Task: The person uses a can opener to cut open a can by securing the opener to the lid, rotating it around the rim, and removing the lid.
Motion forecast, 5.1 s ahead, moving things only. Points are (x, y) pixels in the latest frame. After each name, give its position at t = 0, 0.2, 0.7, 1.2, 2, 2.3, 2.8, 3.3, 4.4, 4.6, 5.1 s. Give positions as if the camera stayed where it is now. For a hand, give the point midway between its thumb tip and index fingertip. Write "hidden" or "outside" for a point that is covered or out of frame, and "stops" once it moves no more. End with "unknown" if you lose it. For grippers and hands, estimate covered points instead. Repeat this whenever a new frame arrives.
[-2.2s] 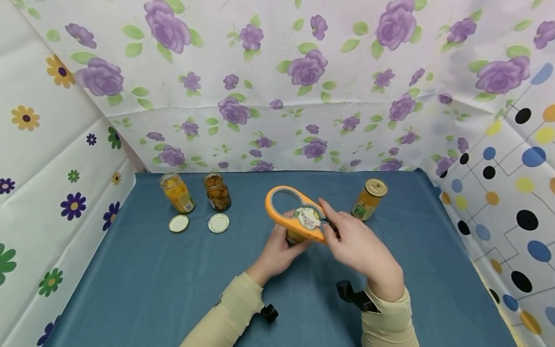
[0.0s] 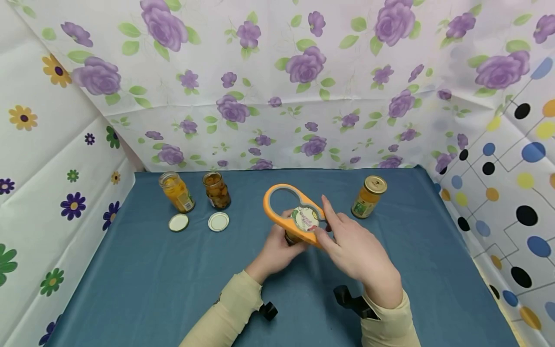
orange jar opener: (298, 215) (297, 213) (299, 221) (297, 227) (299, 227) (303, 223) (313, 214) stops
small glass jar with pale yellow contents: (294, 234) (292, 234) (292, 239) (293, 245) (296, 246) (297, 245) (299, 241) (297, 234) (272, 209) (268, 204) (267, 196)
white lid with colorful print: (305, 219) (303, 215) (304, 223) (303, 229) (305, 229) (309, 224) (317, 216) stops
left hand: (304, 224) (303, 222) (304, 230) (305, 237) (304, 239) (306, 239) (303, 238) (302, 227) (279, 205) (276, 201) (272, 194)
right hand: (310, 212) (305, 221) (310, 230) (311, 233) (312, 234) (315, 230) (322, 223) stops

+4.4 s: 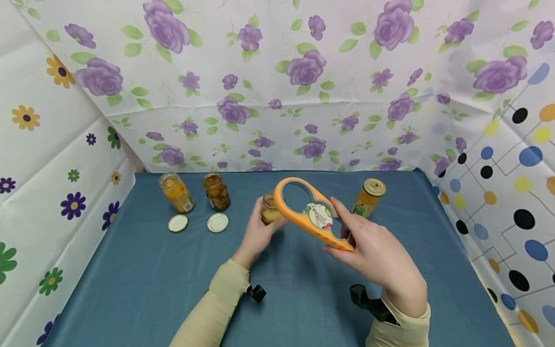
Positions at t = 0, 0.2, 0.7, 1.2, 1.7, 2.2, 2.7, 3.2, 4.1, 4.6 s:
orange jar opener: (315, 214) (315, 215) (314, 216) (314, 216) (315, 216) (313, 218) (315, 217) (314, 218) (307, 219) (303, 221)
small glass jar with pale yellow contents: (271, 210) (268, 205) (266, 197) (265, 195) (265, 195) (264, 191) stops
white lid with colorful print: (318, 216) (318, 217) (318, 217) (318, 218) (317, 218) (316, 219) (318, 219) (318, 220) (310, 221) (307, 224)
left hand: (279, 206) (275, 202) (271, 195) (270, 191) (269, 192) (268, 189) (265, 186) (257, 187) (266, 196) (284, 205)

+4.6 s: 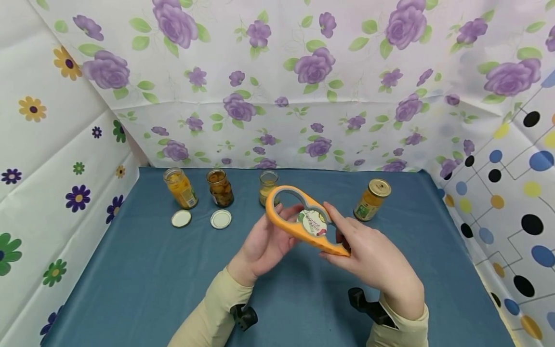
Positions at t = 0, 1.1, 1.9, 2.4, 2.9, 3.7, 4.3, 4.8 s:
orange jar opener: (308, 221) (304, 227) (304, 229) (302, 231) (300, 236) (302, 236) (304, 235) (306, 229)
white lid with colorful print: (312, 224) (309, 229) (310, 231) (307, 233) (306, 238) (309, 239) (310, 237) (308, 231)
left hand: (289, 204) (302, 215) (302, 218) (301, 221) (299, 225) (303, 232) (307, 232) (305, 225)

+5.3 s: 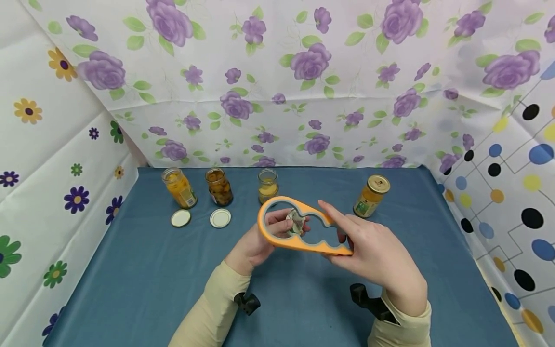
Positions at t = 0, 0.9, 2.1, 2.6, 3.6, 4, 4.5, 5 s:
orange jar opener: (305, 227) (305, 230) (305, 231) (305, 231) (305, 231) (300, 228) (380, 189) (415, 187)
white lid with colorful print: (296, 223) (278, 216) (271, 218) stops
left hand: (298, 217) (283, 211) (273, 213) (273, 214) (273, 208) (279, 202) (317, 196) (362, 193)
right hand: (319, 229) (320, 232) (318, 232) (318, 232) (318, 233) (313, 229) (380, 202) (413, 199)

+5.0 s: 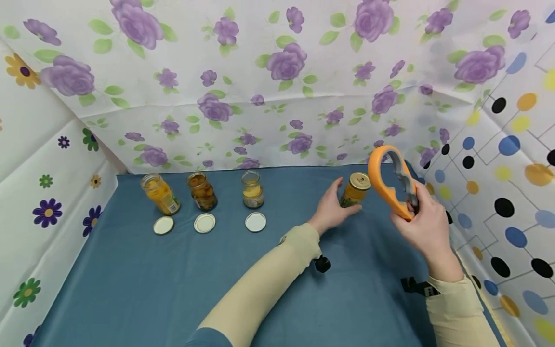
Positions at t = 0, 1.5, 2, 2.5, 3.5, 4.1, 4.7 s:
orange jar opener: (394, 183) (398, 201) (373, 210) (316, 213) (294, 212) stops
glass jar with orange contents and green label: (354, 193) (353, 191) (326, 207) (296, 226) (284, 229) stops
gold metal lid: (360, 180) (356, 181) (329, 197) (302, 213) (291, 214) stops
left hand: (346, 191) (351, 196) (329, 205) (305, 220) (300, 218) stops
right hand: (393, 195) (397, 212) (377, 217) (326, 215) (302, 220) stops

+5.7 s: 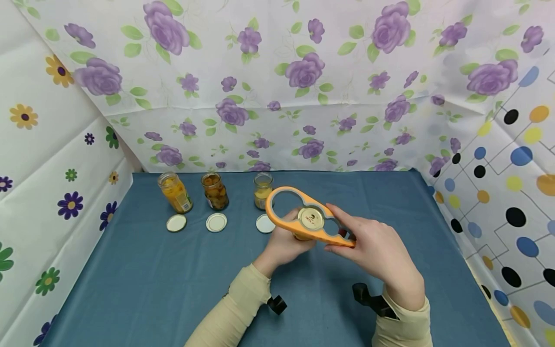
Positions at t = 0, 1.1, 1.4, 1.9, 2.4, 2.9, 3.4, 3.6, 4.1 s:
orange jar opener: (310, 218) (309, 229) (310, 229) (313, 223) (321, 212) (327, 206) (340, 195) stops
glass jar with orange contents and green label: (304, 233) (303, 245) (303, 245) (304, 242) (303, 235) (300, 213) (303, 194) (305, 190) (307, 186)
gold metal lid: (310, 219) (310, 230) (311, 230) (313, 224) (322, 214) (328, 208) (341, 196) stops
left hand: (312, 225) (312, 244) (313, 243) (313, 242) (313, 235) (310, 216) (311, 194) stops
right hand: (321, 227) (322, 237) (322, 237) (325, 231) (333, 224) (339, 219) (349, 209) stops

